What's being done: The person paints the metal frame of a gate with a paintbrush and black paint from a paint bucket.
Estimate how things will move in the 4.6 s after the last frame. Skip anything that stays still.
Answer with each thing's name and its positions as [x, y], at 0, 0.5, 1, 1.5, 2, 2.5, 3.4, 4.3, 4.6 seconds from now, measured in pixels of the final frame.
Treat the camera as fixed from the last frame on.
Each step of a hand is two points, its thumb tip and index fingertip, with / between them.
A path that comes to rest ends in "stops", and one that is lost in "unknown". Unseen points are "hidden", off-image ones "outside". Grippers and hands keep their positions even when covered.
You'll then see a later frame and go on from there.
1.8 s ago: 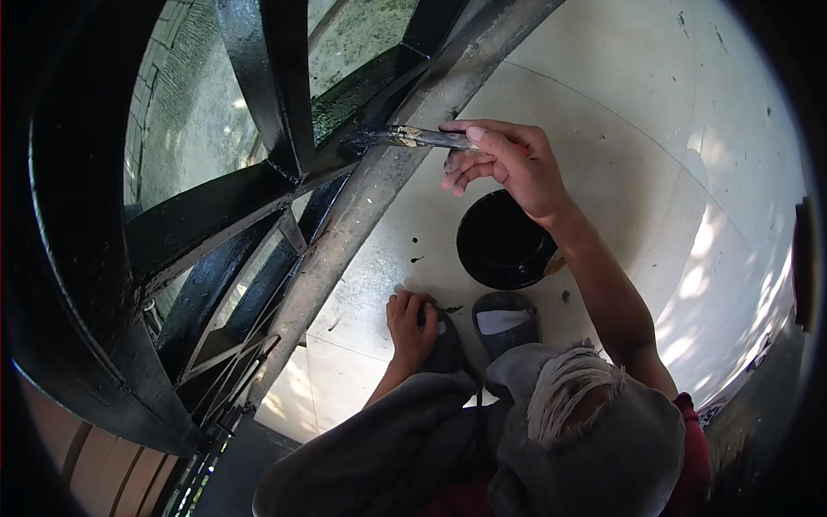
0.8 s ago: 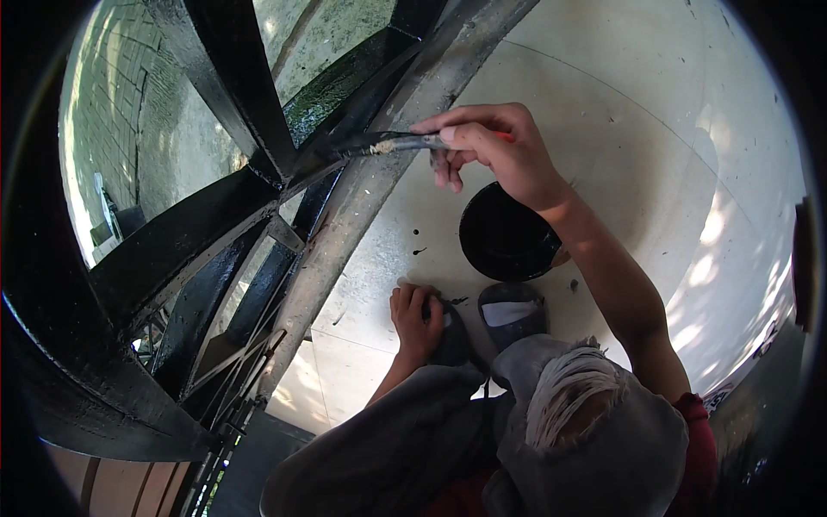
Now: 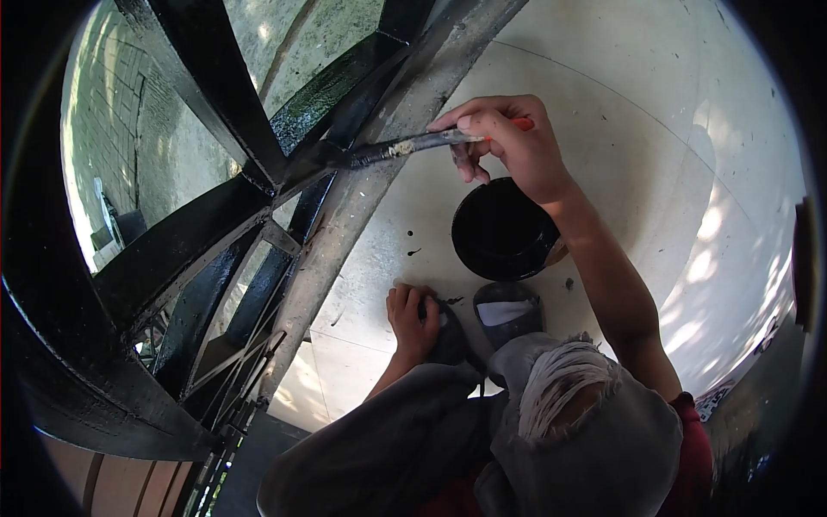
paintbrush with orange handle: [432, 140] [398, 141] [418, 137] [382, 157] [429, 169] [406, 170] [395, 159] [428, 179] [411, 169]
right hand: [456, 118]/[430, 131] [428, 122]/[401, 134] [457, 120]/[428, 125] [413, 142]/[384, 151] [469, 159]/[437, 155] [425, 192]/[401, 150] [426, 164]/[394, 155] [451, 179]/[423, 166] [436, 170]/[413, 163]

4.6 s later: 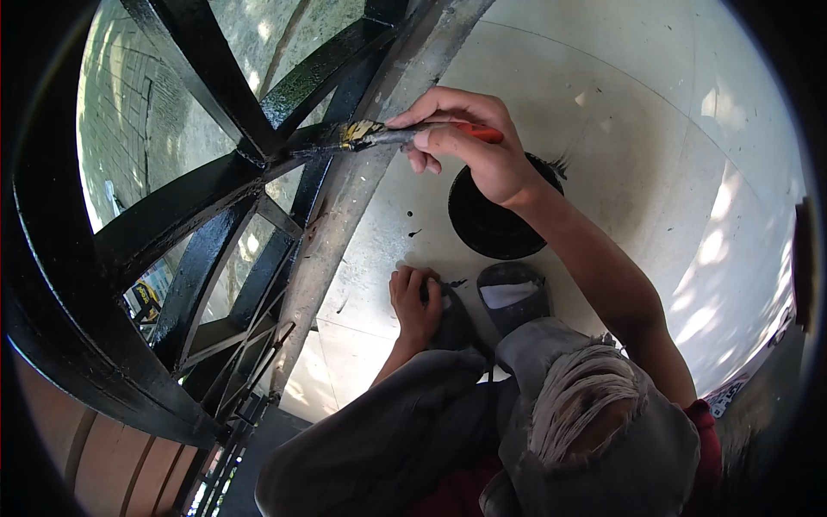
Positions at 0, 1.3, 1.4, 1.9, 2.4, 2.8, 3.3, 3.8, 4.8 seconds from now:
paintbrush with orange handle: [394, 136] [385, 140] [399, 105] [390, 167] [405, 112] [397, 136] [564, 172] [722, 266] [793, 278]
black paint bucket: [500, 211] [500, 211] [500, 211] [500, 211] [500, 211] [500, 211] [500, 211] [516, 194] [572, 63]
left hand: [431, 280]/[432, 276] [430, 283]/[430, 277] [430, 284]/[429, 277] [430, 284]/[429, 279] [428, 284]/[426, 281] [427, 287]/[427, 283] [433, 278]/[427, 258] [441, 218]/[476, 209] [471, 71]/[503, 77]
right hand: [418, 135]/[395, 131] [422, 125]/[397, 131] [424, 103]/[405, 109] [406, 169]/[407, 158] [415, 129]/[431, 119] [412, 143]/[431, 141] [589, 198]/[595, 207] [740, 306]/[730, 316] unknown

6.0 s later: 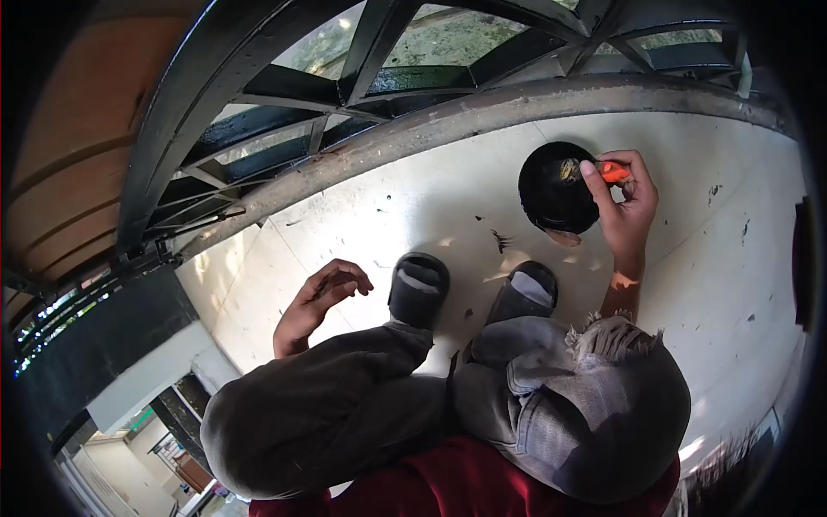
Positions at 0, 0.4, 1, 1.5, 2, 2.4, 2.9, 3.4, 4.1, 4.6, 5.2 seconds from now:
paintbrush with orange handle: [588, 171] [599, 195] [592, 198] [603, 216] [590, 212] [601, 213] [601, 226] [590, 220] [604, 223] [605, 237] [611, 223]
left hand: [354, 287]/[364, 281] [461, 328]/[467, 319] [503, 280]/[508, 289] [505, 278]/[511, 284] [506, 276]/[512, 282] [506, 275]/[512, 282] [507, 273]/[511, 280] [506, 272]/[511, 278] [505, 271]/[510, 278] [506, 270]/[511, 277] [466, 273]/[512, 279]
right hand: [588, 165]/[601, 163] [603, 200]/[607, 185] [598, 207]/[603, 191] [607, 224]/[614, 209] [591, 218]/[600, 202] [603, 222]/[611, 207] [599, 228]/[610, 214] [598, 230]/[612, 217] [605, 234]/[620, 223] [604, 239]/[620, 226] [624, 229]/[631, 221]

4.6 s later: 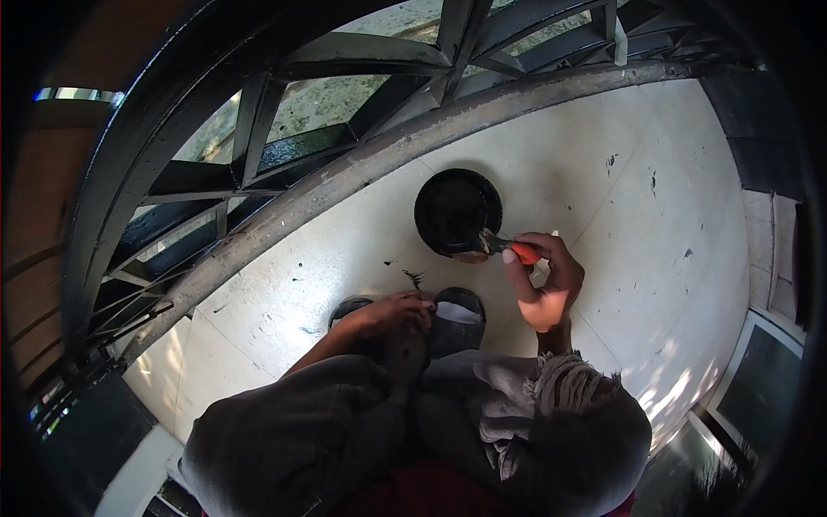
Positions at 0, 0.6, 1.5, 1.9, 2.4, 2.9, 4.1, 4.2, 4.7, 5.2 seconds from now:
paintbrush with orange handle: [504, 246] [507, 231] [478, 130] [466, 125] [455, 141] [440, 143] [443, 139] [439, 132] [438, 139] [443, 138]
left hand: [426, 303]/[433, 307] [387, 318]/[434, 309] [418, 299]/[426, 303] stops
right hand: [504, 247]/[515, 231] [521, 232]/[526, 222] [516, 128]/[500, 127] [486, 132]/[480, 128] [469, 152]/[473, 150] [443, 160]/[454, 153] [443, 152]/[458, 144] [439, 152]/[455, 142] [440, 156]/[455, 144] [441, 155]/[457, 149]

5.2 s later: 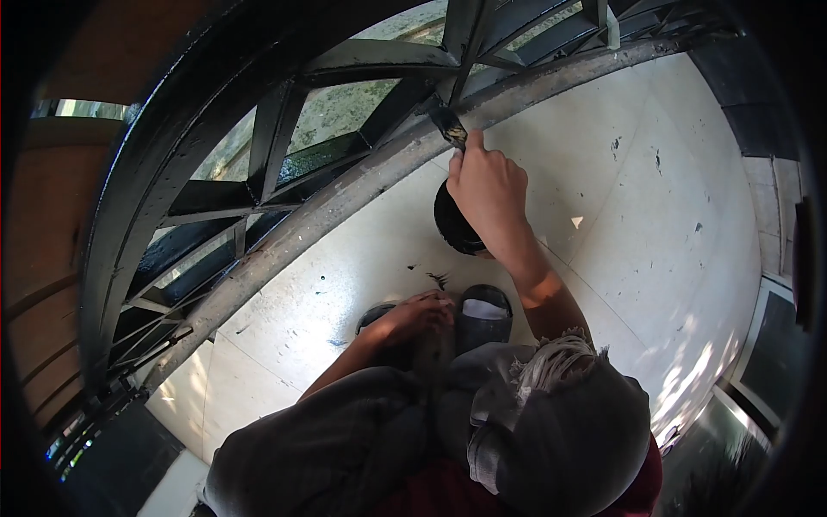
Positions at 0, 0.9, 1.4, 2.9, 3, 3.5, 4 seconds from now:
paintbrush with orange handle: [457, 137] [453, 134] [442, 130] [437, 141] [439, 149] [437, 135] [446, 141]
right hand: [457, 154]/[471, 147] [455, 153]/[471, 152] [451, 151]/[463, 144] [442, 162]/[454, 156] [445, 164]/[457, 157] [441, 155]/[452, 147] [446, 154]/[457, 147]

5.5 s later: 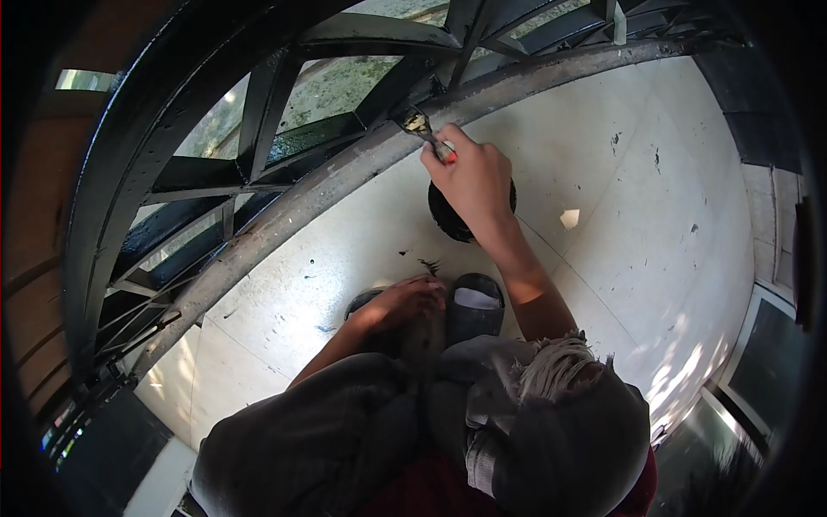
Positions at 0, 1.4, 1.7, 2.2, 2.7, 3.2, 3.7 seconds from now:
paintbrush with orange handle: [426, 134] [436, 133] [423, 127] [454, 117] [446, 114] [443, 116] [439, 123]
left hand: [433, 284]/[441, 289] [431, 286]/[442, 297] [437, 289]/[446, 301] [438, 296]/[445, 308] stops
right hand: [430, 152]/[442, 147] [441, 149]/[450, 140] [434, 146]/[440, 132] [457, 132]/[462, 125] [452, 122]/[459, 117] [446, 126]/[453, 116] [444, 131]/[452, 122]

